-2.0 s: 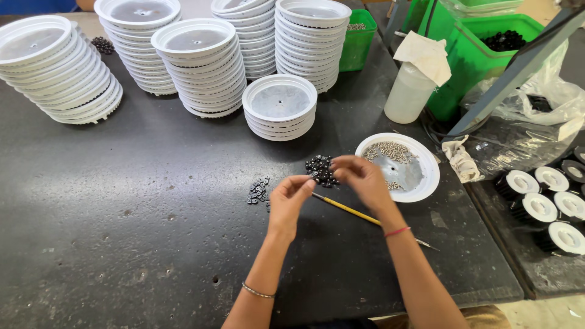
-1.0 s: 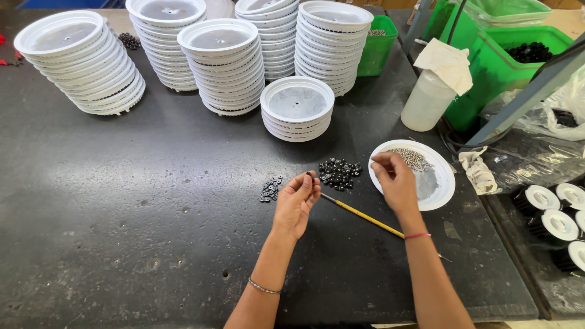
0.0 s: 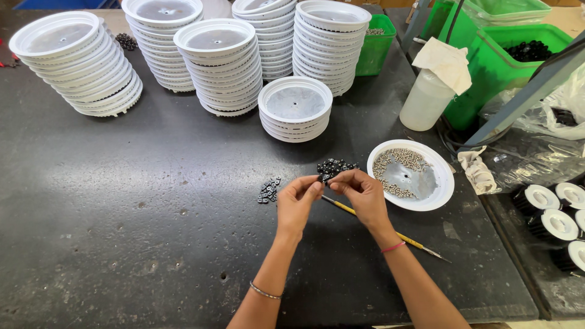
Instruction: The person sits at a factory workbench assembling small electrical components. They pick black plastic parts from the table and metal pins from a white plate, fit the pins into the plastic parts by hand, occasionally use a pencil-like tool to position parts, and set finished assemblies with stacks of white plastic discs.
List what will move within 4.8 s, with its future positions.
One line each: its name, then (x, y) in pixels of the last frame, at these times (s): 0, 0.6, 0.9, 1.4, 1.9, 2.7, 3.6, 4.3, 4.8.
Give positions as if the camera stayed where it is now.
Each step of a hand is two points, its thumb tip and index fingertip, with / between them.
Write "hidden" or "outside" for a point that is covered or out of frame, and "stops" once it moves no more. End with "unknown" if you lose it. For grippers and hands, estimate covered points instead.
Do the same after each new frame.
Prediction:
small black plastic part: (321, 180) (331, 185) (332, 187) (334, 186) (330, 191) hidden hidden hidden hidden
left hand: (318, 184)/(319, 178) (329, 190)/(329, 185) (328, 192)/(328, 188) (331, 193)/(331, 187) (328, 195)/(326, 191) (287, 181)/(281, 171) (314, 188)/(314, 181) (318, 186)/(319, 181) (321, 187)/(322, 183)
right hand: (336, 184)/(334, 181) (336, 189)/(338, 184) (336, 192)/(336, 185) (337, 188)/(340, 186) (333, 192)/(336, 191) (365, 169)/(363, 162) (394, 187)/(396, 186) (371, 171)/(373, 169) (336, 184)/(334, 180)

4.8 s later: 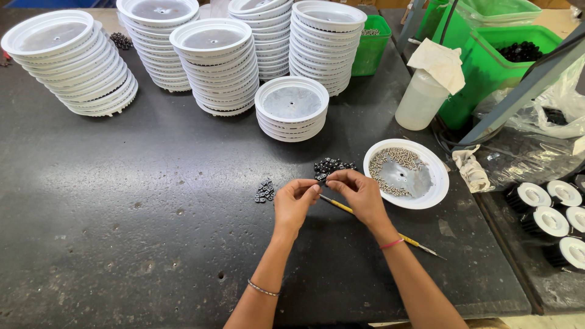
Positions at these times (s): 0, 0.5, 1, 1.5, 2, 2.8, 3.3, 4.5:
left hand: (316, 187)/(317, 183) (321, 189)/(319, 185) (320, 192)/(322, 186) (311, 184)/(310, 180) (312, 182)/(314, 175) (321, 186)/(321, 181) (327, 189)/(326, 184) (326, 195)/(325, 191)
right hand: (333, 183)/(330, 178) (329, 187)/(329, 183) (334, 189)/(329, 185) (379, 176)/(381, 169) (394, 189)/(396, 184) (336, 184)/(333, 179) (336, 184)/(336, 182) (332, 190)/(332, 188)

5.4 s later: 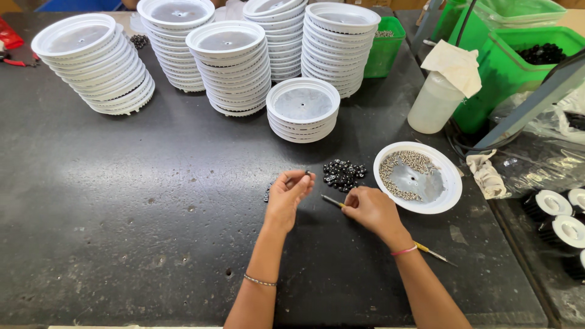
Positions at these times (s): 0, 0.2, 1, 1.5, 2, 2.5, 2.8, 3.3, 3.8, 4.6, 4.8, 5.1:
yellow pencil-like tool with metal tips: (384, 227) (380, 217) (374, 211) (373, 207) (371, 208) (371, 206) (370, 207) (369, 205) (368, 205) (368, 205) (368, 205) (372, 213)
small black plastic part: (308, 173) (304, 174) (307, 181) (306, 186) stops
right hand: (344, 209)/(350, 206) (343, 193)/(346, 187) (332, 197)/(334, 190) (334, 194)/(330, 192) (333, 193)/(334, 190) (334, 196)/(335, 193) (330, 201)/(339, 193) (332, 200)/(340, 190) (331, 200)/(339, 185) (335, 192)/(339, 184) (331, 200)/(338, 183) (338, 198)/(337, 194)

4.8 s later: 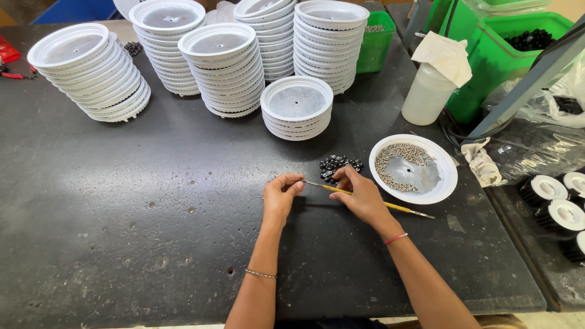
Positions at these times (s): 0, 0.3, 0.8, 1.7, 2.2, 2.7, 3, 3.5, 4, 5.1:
yellow pencil-like tool with metal tips: (368, 199) (373, 206) (382, 239) stops
left hand: (302, 184)/(302, 176) (302, 184)/(303, 176) (325, 158)/(327, 148) (356, 159)/(353, 153) (285, 205)/(283, 192) (279, 201)/(277, 197) (287, 203)/(281, 200) (283, 196)/(280, 197) (285, 194)/(282, 193) (325, 181)/(329, 175)
right hand: (332, 195)/(338, 179) (339, 193)/(338, 190) (370, 176)/(372, 174) (398, 157)/(399, 157) (400, 152)/(399, 154) (409, 160)/(409, 161) (438, 163)/(439, 162) (431, 163)/(428, 161) (414, 159)/(407, 153) (401, 160)/(403, 159)

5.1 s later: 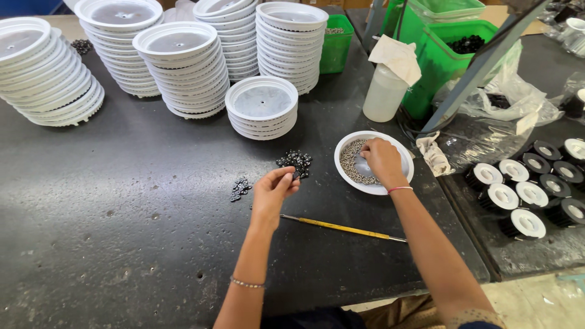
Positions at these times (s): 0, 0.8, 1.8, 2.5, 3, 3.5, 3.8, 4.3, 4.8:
small black plastic part: (294, 174) (296, 176) (298, 172) (305, 174) (308, 177) (302, 171) (300, 170) (290, 169) (290, 171)
left hand: (289, 175)/(292, 170) (294, 180)/(297, 173) (296, 174)/(294, 171) (303, 179)/(302, 175) (306, 180)/(305, 176) (297, 177)/(297, 173) (296, 175)/(297, 169) (285, 171)/(291, 168) (289, 175)/(291, 173)
right hand: (359, 153)/(361, 151) (362, 152)/(362, 148) (307, 173)/(308, 168) (312, 175)/(312, 170) (315, 175)/(311, 172) (346, 152)/(343, 147) (362, 156)/(359, 150) (356, 146)/(358, 145) (329, 160)/(326, 155)

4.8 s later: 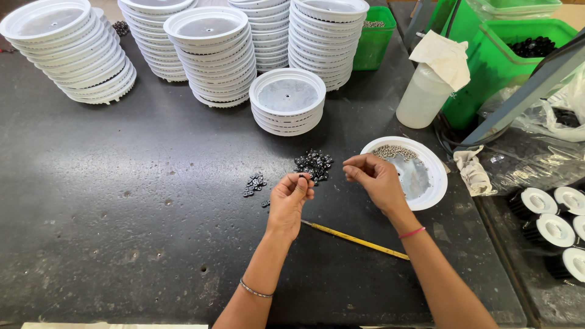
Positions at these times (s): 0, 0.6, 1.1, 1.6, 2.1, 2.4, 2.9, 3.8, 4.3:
small black plastic part: (305, 176) (322, 180) (326, 183) (326, 185) (324, 187) hidden hidden hidden hidden
small black plastic part: (266, 204) (266, 204) (266, 204) (266, 204) (266, 204) (267, 203) (269, 203) (323, 196) (318, 184)
left hand: (304, 180)/(307, 178) (319, 184)/(321, 179) (324, 187)/(323, 183) (323, 190)/(323, 185) (321, 192)/(321, 187) (281, 190)/(277, 181) (269, 206)/(262, 201) (318, 195)/(321, 193) (313, 187)/(314, 180)
right hand: (348, 169)/(346, 164) (333, 183)/(332, 179) (332, 184)/(332, 178) (333, 187)/(329, 183) (330, 189)/(329, 188) (330, 196)/(330, 193) (388, 153)/(389, 146) (381, 170)/(382, 167) (332, 183)/(333, 178)

